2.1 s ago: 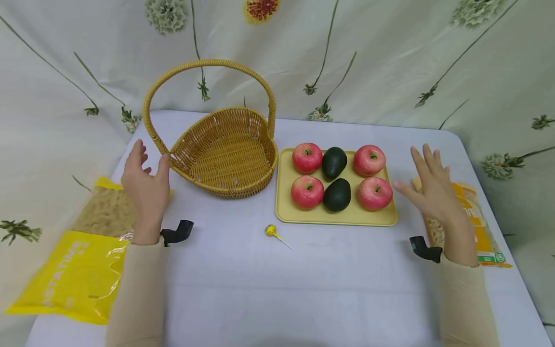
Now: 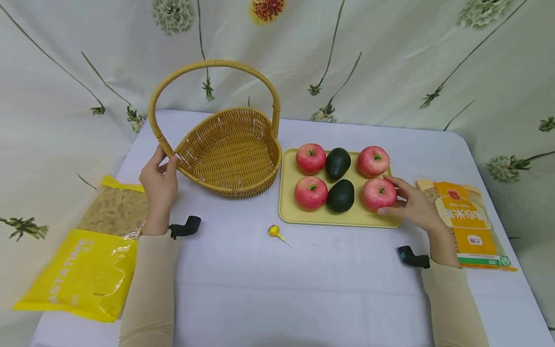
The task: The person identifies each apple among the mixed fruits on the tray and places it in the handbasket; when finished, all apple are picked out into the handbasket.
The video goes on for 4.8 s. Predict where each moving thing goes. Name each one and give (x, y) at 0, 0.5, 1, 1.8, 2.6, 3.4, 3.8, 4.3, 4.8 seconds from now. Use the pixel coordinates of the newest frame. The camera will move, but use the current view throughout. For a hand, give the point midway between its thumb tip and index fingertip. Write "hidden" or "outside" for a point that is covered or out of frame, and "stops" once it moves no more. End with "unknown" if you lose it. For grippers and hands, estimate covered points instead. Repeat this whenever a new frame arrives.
red apple: (379, 195) (379, 194) (384, 187) (352, 164) (285, 143) (229, 138) (220, 144) stops
right hand: (369, 192) (369, 191) (372, 184) (342, 161) (274, 141) (219, 138) (211, 142) stops

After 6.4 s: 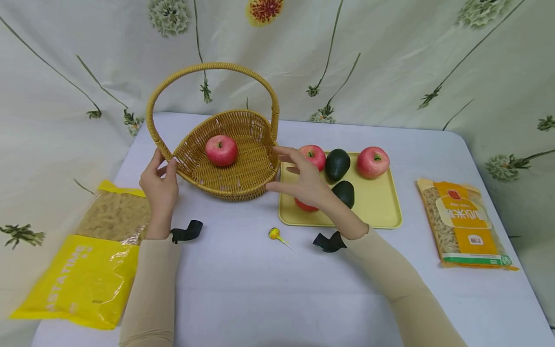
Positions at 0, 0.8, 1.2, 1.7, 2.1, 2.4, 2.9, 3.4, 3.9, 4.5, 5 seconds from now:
red apple: (306, 204) (306, 204) (306, 204) (306, 204) (306, 204) (306, 204) (307, 195) (306, 196) (306, 194) (306, 176) (283, 158)
right hand: (259, 166) (314, 175) (312, 179) (305, 186) (300, 189) (298, 192) (298, 193) (298, 194) (298, 193) (300, 175) (280, 157)

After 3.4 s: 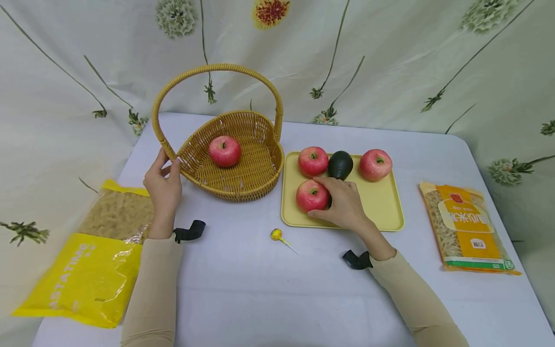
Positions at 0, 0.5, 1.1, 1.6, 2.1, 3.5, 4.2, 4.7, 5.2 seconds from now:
red apple: (312, 197) (313, 195) (315, 177) (295, 159) (264, 150) (225, 169) stops
right hand: (300, 195) (300, 194) (303, 176) (284, 158) (253, 148) (215, 167) stops

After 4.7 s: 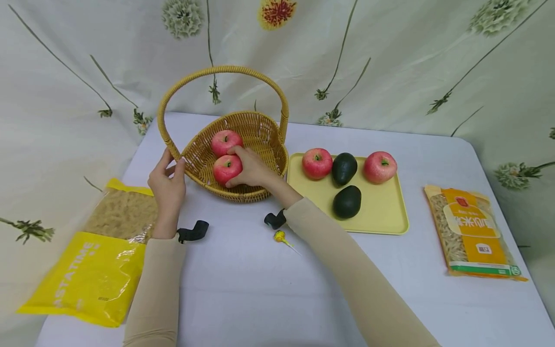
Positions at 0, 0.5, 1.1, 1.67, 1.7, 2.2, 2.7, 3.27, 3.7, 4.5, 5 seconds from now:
right hand: (216, 168) (216, 167) (238, 160) (293, 148) (296, 147) (316, 143) (312, 149) (309, 153) (307, 155) (306, 158) (305, 161)

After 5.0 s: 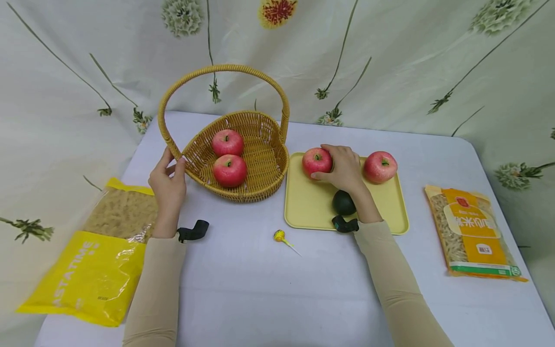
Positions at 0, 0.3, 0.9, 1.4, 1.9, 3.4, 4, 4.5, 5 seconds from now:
red apple: (317, 162) (317, 162) (317, 163) (318, 161) (321, 154) (283, 145) (261, 140) (250, 139) (250, 136)
right hand: (305, 160) (305, 161) (306, 162) (306, 160) (310, 153) (271, 143) (248, 139) (239, 137) (241, 135)

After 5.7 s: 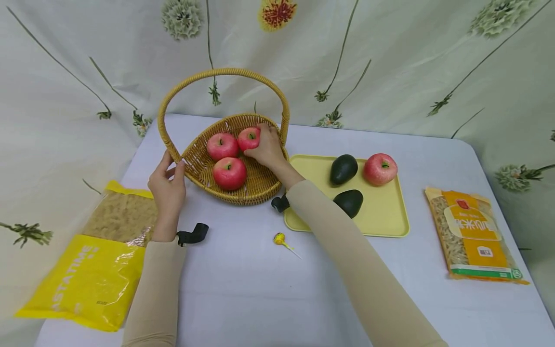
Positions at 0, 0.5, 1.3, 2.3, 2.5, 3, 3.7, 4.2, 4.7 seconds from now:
right hand: (241, 138) (240, 138) (240, 139) (301, 161) (328, 159) (391, 150) (391, 156) (387, 159) (382, 162)

